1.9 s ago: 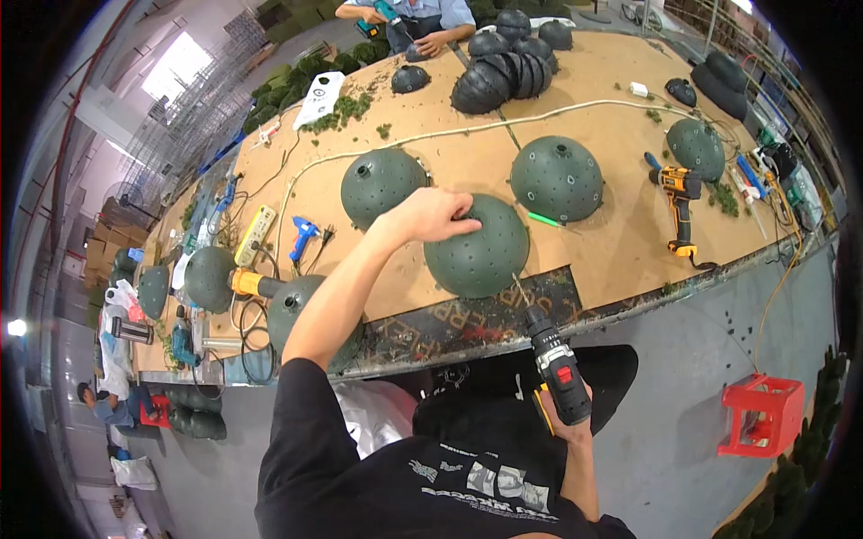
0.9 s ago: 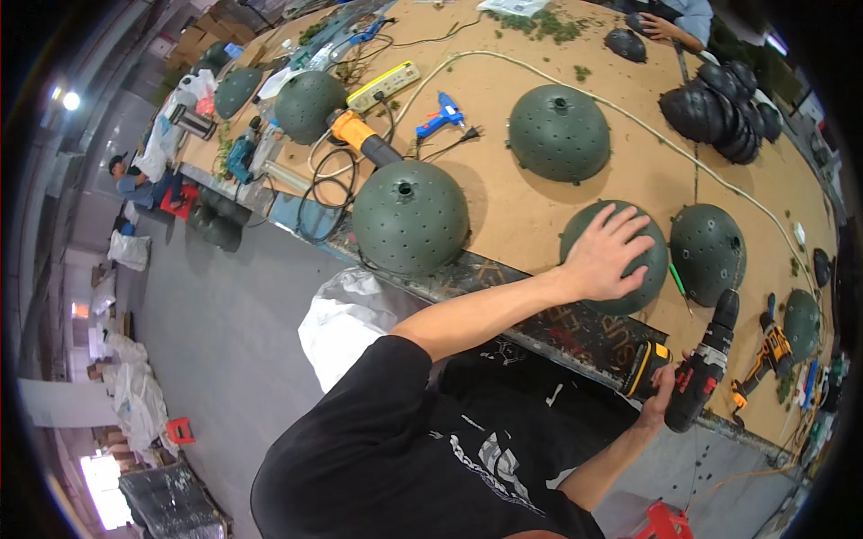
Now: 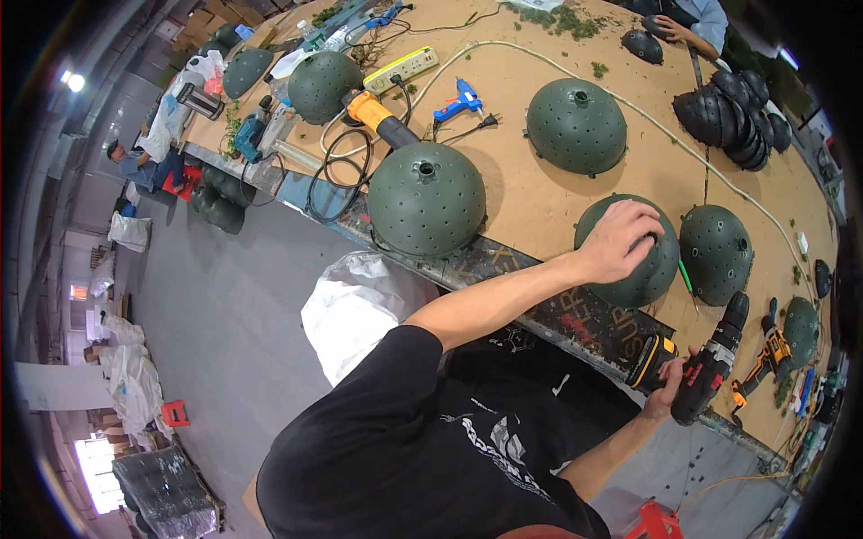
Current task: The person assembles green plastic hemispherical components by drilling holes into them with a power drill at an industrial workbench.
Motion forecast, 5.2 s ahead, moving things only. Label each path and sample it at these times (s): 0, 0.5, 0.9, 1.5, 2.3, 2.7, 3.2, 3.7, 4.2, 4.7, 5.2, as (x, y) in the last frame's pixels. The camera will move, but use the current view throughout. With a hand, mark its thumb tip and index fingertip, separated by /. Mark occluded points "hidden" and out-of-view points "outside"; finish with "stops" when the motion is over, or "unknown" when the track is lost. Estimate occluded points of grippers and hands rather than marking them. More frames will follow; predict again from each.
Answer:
black cordless drill with red switch and yellow-trimmed battery: (708, 368) (710, 367) (711, 371) (705, 376) (697, 358) (696, 357) (700, 366) (702, 367) (704, 365) (705, 356) (700, 351)
left hand: (650, 249)/(657, 235) (620, 207)/(630, 209) (625, 196)/(632, 180) (663, 266)/(670, 242) (635, 203)/(640, 193) (650, 218)/(654, 202) (650, 229)/(652, 225) (651, 229)/(648, 225) (653, 228)/(649, 225) (648, 234)/(647, 223) (277, 136)/(260, 136)

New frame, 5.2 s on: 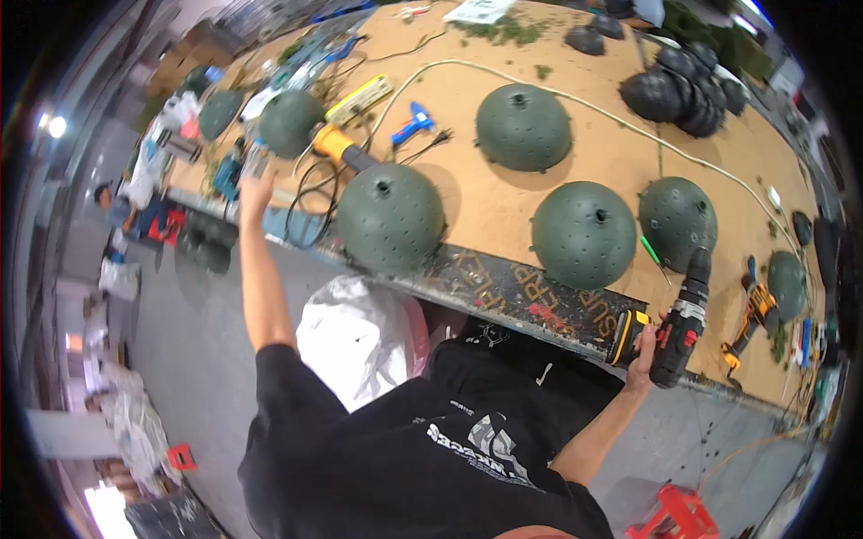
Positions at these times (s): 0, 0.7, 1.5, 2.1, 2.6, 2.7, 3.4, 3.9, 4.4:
green perforated plastic dome: (584, 234) (584, 234) (584, 234) (584, 234) (590, 245) (593, 242) (593, 220) (583, 213) (599, 202)
black cordless drill with red switch and yellow-trimmed battery: (681, 327) (675, 316) (674, 317) (728, 376) (677, 384) (677, 380) (664, 375) (643, 388) (619, 398)
left hand: (269, 174)/(254, 175) (587, 243)/(603, 213) (599, 205)/(605, 203) (597, 201)/(598, 197) (601, 229)/(613, 205) (606, 238)/(624, 200) (620, 183)/(620, 177) (613, 173)/(616, 174) (625, 164)/(623, 164)
right hand: (648, 326)/(662, 313) (638, 322)/(643, 315) (640, 322)/(650, 318) (694, 380)/(703, 350) (636, 385)/(648, 362) (636, 379)/(647, 357) (621, 372)/(630, 362) (601, 389)/(614, 385) (576, 406)/(598, 387)

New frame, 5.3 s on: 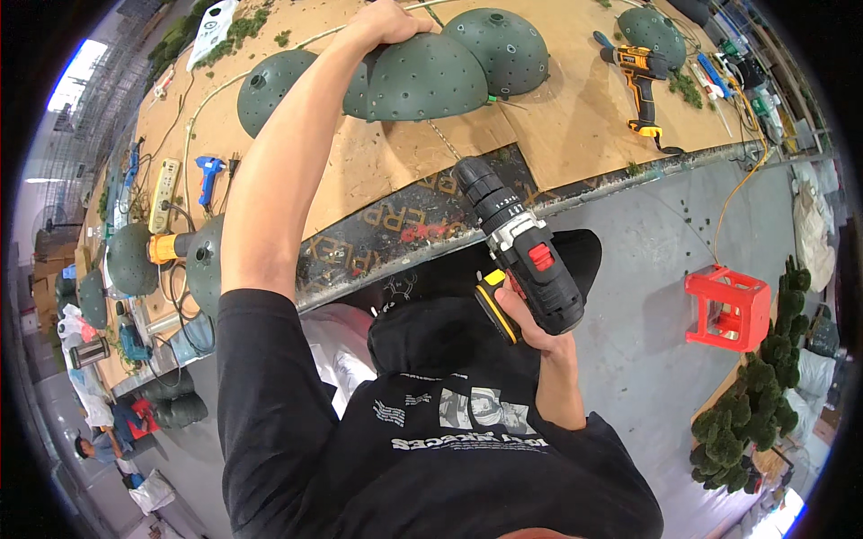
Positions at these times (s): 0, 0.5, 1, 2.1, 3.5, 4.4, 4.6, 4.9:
green perforated plastic dome: (423, 78) (380, 102) (387, 129) (386, 130) (393, 131) stops
black cordless drill with red switch and yellow-trimmed battery: (525, 247) (530, 246) (529, 264) (487, 258) (473, 235) (609, 99) (603, 107) (603, 107)
left hand: (427, 25)/(395, 33) (372, 45)/(377, 47) (376, 85)/(381, 72) (399, 89)/(383, 67) (408, 98)/(393, 74) (452, 231)/(449, 228) (470, 247)/(468, 244) (484, 222)/(484, 216)
right hand: (496, 297)/(500, 275) (498, 298)/(503, 279) (511, 307)/(514, 273) (481, 293)/(487, 265) (471, 279)/(477, 248) (563, 136)/(574, 117) (557, 136)/(574, 118) (549, 146)/(582, 116)

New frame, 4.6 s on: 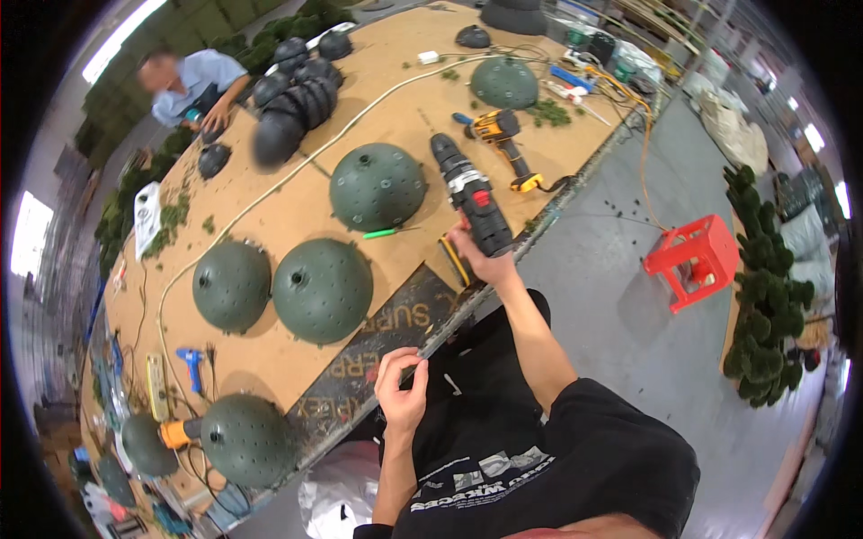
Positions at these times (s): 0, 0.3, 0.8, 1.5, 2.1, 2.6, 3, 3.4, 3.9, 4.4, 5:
left hand: (423, 362)/(419, 361) (423, 339)/(420, 335) (450, 319)/(448, 311) (181, 398)/(174, 357) (312, 259)/(294, 247) (310, 258)/(294, 248) (309, 257)/(293, 248) (310, 258)/(293, 249) (311, 258)/(293, 248) (310, 258)/(292, 248) (312, 265)/(295, 255)
right hand: (454, 236)/(461, 212) (450, 249)/(466, 207) (615, 279)/(597, 290) (583, 315)/(583, 317) (367, 329)/(376, 311) (365, 313)/(369, 309) (365, 316)/(370, 303) (363, 316)/(371, 303) (362, 316)/(370, 306) (377, 321)/(383, 306) (400, 294)/(407, 295)

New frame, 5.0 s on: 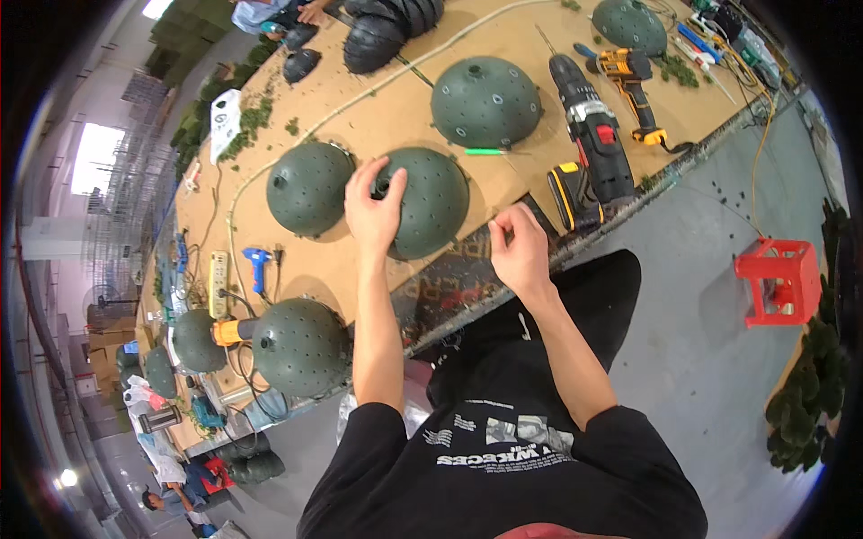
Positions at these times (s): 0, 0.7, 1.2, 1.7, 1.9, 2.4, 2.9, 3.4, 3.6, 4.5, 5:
green perforated plastic dome: (418, 203) (381, 185) (376, 182) (380, 186) (379, 184) (380, 183) (380, 189) (388, 187) (393, 192) (374, 197) (371, 196)
left hand: (402, 173)/(383, 159) (342, 146)/(347, 144) (339, 141)/(344, 139) (341, 145)/(348, 142) (343, 143)/(348, 141) (339, 143)/(347, 140) (337, 144)/(344, 139) (384, 182)/(348, 147) (390, 187)/(357, 148) (374, 197)/(348, 149) (368, 177)/(351, 144)
right hand: (495, 221)/(502, 223) (486, 230)/(508, 241) (476, 230)/(496, 236) (472, 202)/(471, 223) (474, 199)/(472, 221) (416, 188)/(408, 193) (404, 219)/(400, 208) (395, 230)/(388, 219) (440, 179)/(422, 182) (551, 250)/(552, 247) (567, 159)/(572, 131)

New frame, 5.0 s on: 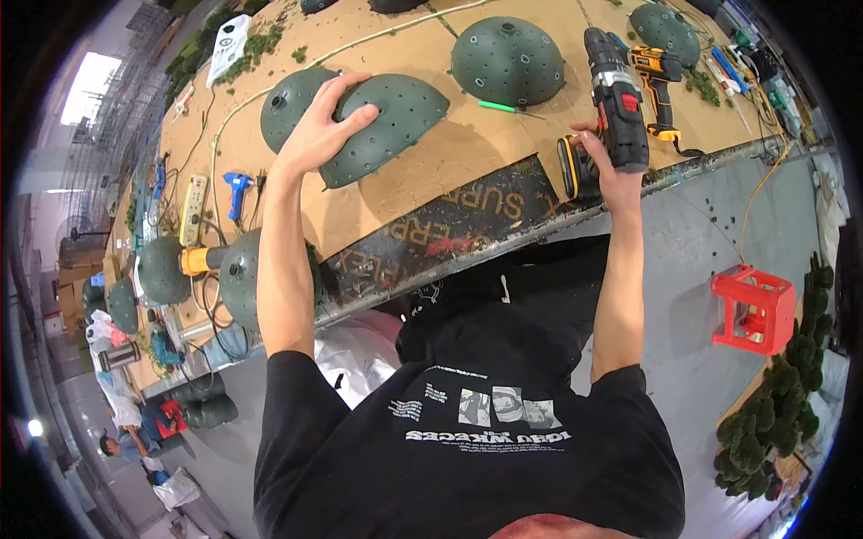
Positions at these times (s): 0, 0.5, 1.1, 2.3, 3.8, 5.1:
green perforated plastic dome: (378, 128) (408, 153) (409, 167) (405, 166) (404, 165) (420, 169)
black cordless drill with red switch and yellow-trimmed battery: (618, 102) (641, 216) (559, 261) (535, 278) (528, 277) (519, 271)
left hand: (377, 110)/(364, 77) (413, 155)/(394, 105) (410, 138)/(382, 102) (407, 144)/(387, 110) (405, 145)/(387, 113) (417, 155)/(399, 117)
right hand: (581, 135)/(591, 110) (603, 256)/(599, 219) (534, 305)/(538, 274) (528, 319)/(530, 283) (521, 313)/(525, 283) (514, 309)/(521, 281)

